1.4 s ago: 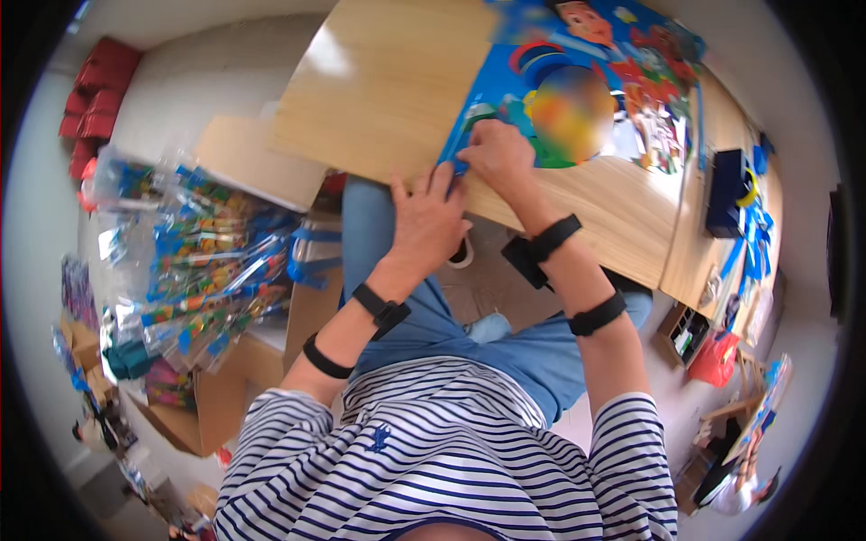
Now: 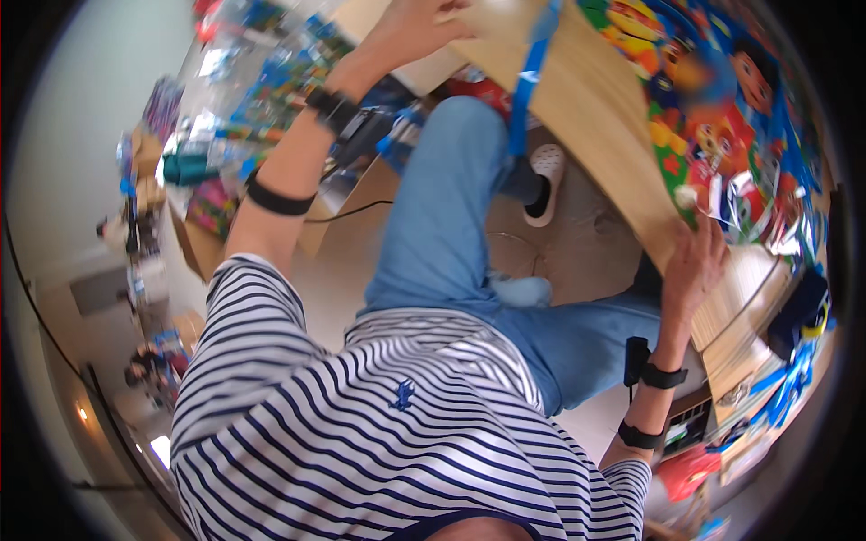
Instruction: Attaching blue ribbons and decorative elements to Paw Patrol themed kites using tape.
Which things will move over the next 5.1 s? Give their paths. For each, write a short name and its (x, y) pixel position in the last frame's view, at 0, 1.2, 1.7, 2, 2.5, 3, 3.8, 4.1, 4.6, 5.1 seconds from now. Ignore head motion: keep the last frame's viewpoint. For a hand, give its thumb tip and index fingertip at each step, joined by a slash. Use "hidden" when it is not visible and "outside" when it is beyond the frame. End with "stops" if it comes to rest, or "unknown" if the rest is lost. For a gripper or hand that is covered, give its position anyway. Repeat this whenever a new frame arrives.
bunch of blue ribbons: hidden hidden hidden hidden (446, 229) (366, 186) (353, 268) (371, 245) (418, 272) (416, 270)
left hand: (472, 28)/(461, 7) (449, 243)/(449, 237) (449, 257)/(451, 248) (447, 261)/(451, 254) (440, 243)/(442, 240) (358, 205)/(364, 211) (338, 293)/(338, 278) (353, 276)/(359, 260) (443, 233)/(444, 230) (452, 252)/(449, 243)
right hand: (687, 226)/(704, 212) (660, 221)/(678, 204) (651, 217)/(678, 208) (670, 235)/(695, 219) (653, 219)/(671, 200) (577, 154)/(590, 136) (340, 293)/(364, 272) (358, 256)/(372, 254) (465, 245)/(465, 242) (455, 249)/(459, 245)

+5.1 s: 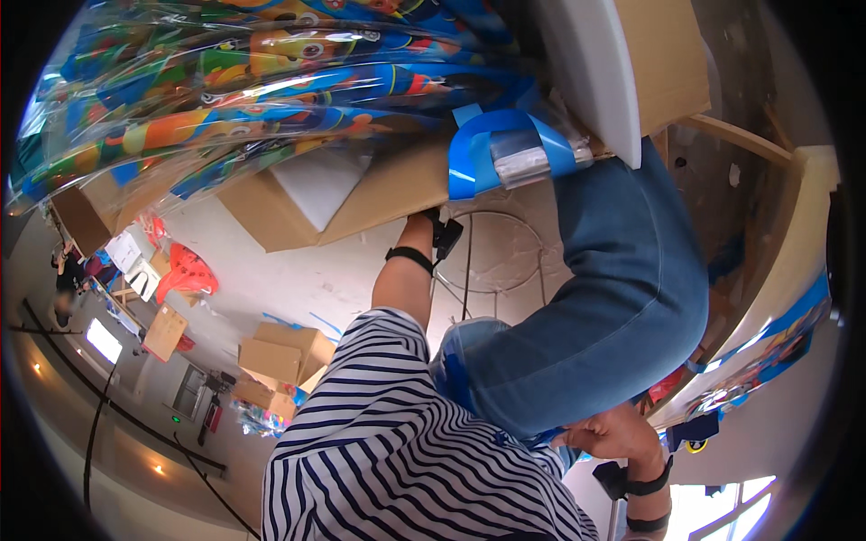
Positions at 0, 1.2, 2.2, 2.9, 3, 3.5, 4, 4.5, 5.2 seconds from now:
bunch of blue ribbons: (494, 413) outside (591, 523) (664, 515) (648, 519) (622, 500) (521, 439) (526, 499) (602, 448)
left hand: (452, 198)/(450, 182) outside (588, 538)/outside (443, 282)/(436, 275) (434, 189)/(424, 181) (430, 82)/(428, 86) unknown
right hand: (556, 448)/(556, 434) outside/(584, 526) (644, 532)/(634, 523) outside/(717, 539) outside/(702, 540) (679, 522)/(678, 503) (577, 458)/(555, 420) (614, 496)/(574, 483) (633, 474)/(619, 449)

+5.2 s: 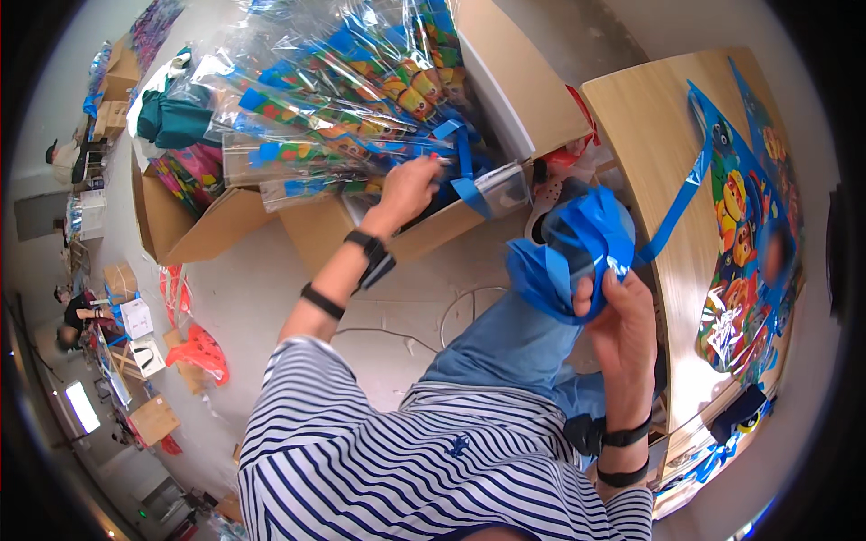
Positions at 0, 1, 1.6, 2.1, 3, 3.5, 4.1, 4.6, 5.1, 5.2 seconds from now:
bunch of blue ribbons: (575, 257) (517, 260) (497, 260) (517, 252) (731, 420) (698, 524) (821, 339) (765, 360) stops
left hand: (432, 191)/(438, 180) (396, 154)/(396, 159) (496, 282)/(503, 283) (521, 302)/(516, 304) (612, 350)/(607, 348) (648, 367)/(647, 363) (635, 348)/(635, 338) (633, 362)/(634, 350) (675, 290)/(665, 290) (678, 267)/(668, 264)
right hand: (617, 267)/(595, 265) (531, 262)/(514, 261) (512, 249)/(497, 247) (548, 264)/(536, 249) (747, 475)/(751, 457) (713, 527)/(705, 536) unknown

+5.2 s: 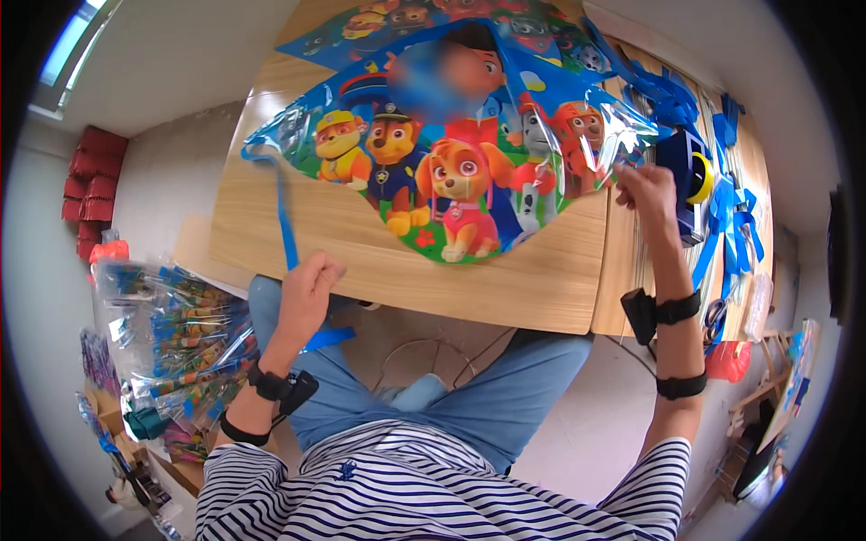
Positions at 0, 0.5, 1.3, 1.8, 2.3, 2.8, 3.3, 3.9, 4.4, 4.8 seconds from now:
Paw Patrol kite: (453, 135) (453, 135) (440, 143) (440, 144) (424, 154) (428, 153) (437, 150) (456, 148) (431, 146) (431, 146)
long blue ribbon strip: (728, 264) (728, 264) (728, 264) (728, 264) (728, 264) (728, 264) (714, 255) (747, 219) (737, 381) (431, 507)
left hand: (332, 273)/(329, 279) (232, 327)/(222, 320) (306, 249)/(293, 216) (237, 192)/(227, 168) (361, 247)/(350, 193) (347, 243)/(350, 211) (409, 288)/(408, 273) (427, 305)/(427, 288) (576, 354)/(594, 304) (479, 378)/(488, 342)
right hand: (618, 163)/(623, 184) (654, 140)/(653, 132) (568, 166)/(565, 141) (447, 252)/(457, 217) (484, 264)/(493, 235) (591, 266)/(592, 265) (699, 248)/(702, 251) (771, 179)/(773, 168) (697, 292)/(695, 283) (483, 365)/(470, 349)

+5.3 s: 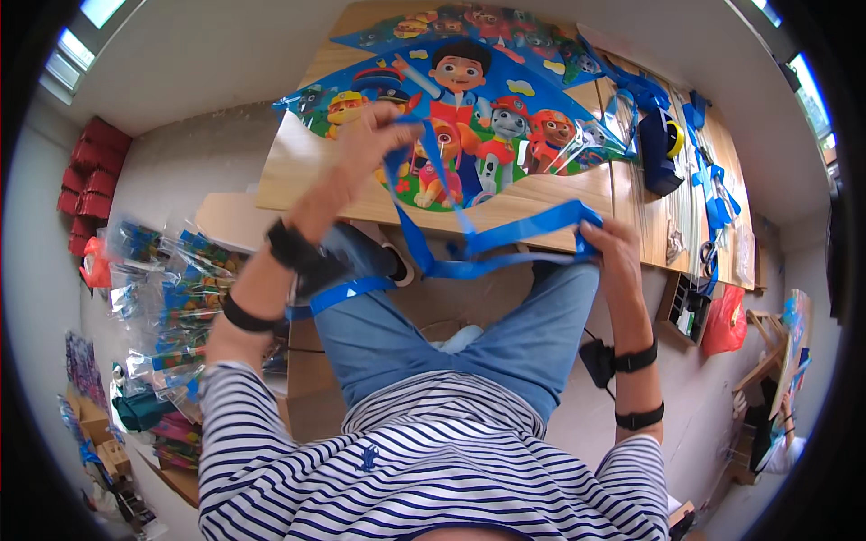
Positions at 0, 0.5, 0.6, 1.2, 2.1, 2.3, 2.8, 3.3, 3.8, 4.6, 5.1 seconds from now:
long blue ribbon strip: (548, 223) (559, 319) (549, 306) (531, 260) (478, 268) (475, 251) (485, 245) (452, 268) (452, 267) (518, 235) (505, 206)
long blue ribbon strip: (406, 169) (439, 78) (421, 82) (332, 109) stops
long blue ribbon strip: hidden hidden hidden hidden (442, 19) (501, 36) (493, 77) stops
left hand: (420, 129)/(413, 128) outside outside (474, 165)/(468, 132) outside outside (427, 156)/(424, 146) (447, 271)/(458, 280) (455, 276)/(458, 282) (436, 268)/(446, 240) (437, 259)/(445, 231)
right hand: (584, 224)/(577, 232) (579, 334)/(576, 338) (564, 323)/(564, 329) (527, 263)/(536, 272) (497, 345)/(511, 339) (491, 342)/(504, 339) (480, 314)/(493, 318) (450, 321)/(433, 315) (478, 266)/(469, 269) (529, 186)/(530, 144) (507, 117)/(506, 84)

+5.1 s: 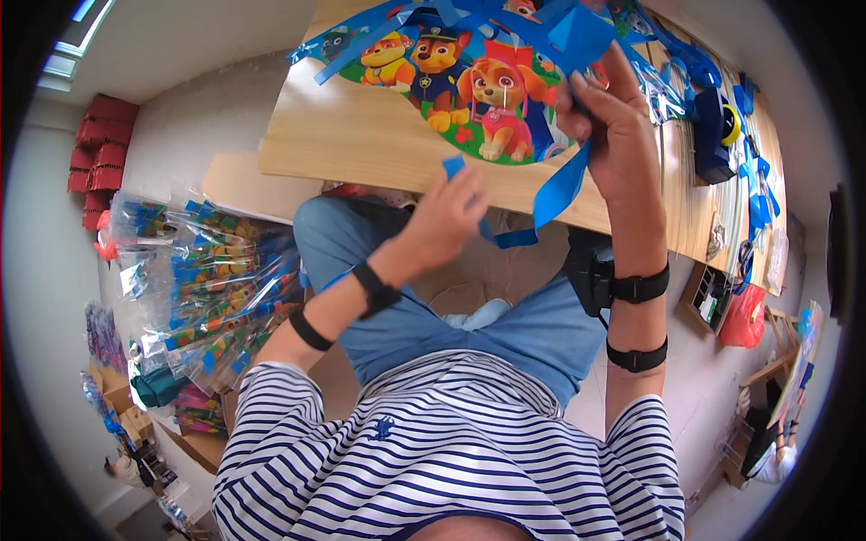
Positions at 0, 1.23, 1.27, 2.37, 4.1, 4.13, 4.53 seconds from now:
long blue ribbon strip: (562, 189) (480, 223) (482, 223) (488, 195) stops
left hand: (472, 231)/(484, 201) (485, 232)/(487, 196) (486, 235)/(488, 198) (484, 258)/(489, 217) (490, 246)/(493, 201) stops
right hand: (578, 83)/(575, 41) (476, 248)/(480, 250) (476, 251)/(479, 252) (496, 191)/(510, 189) stops

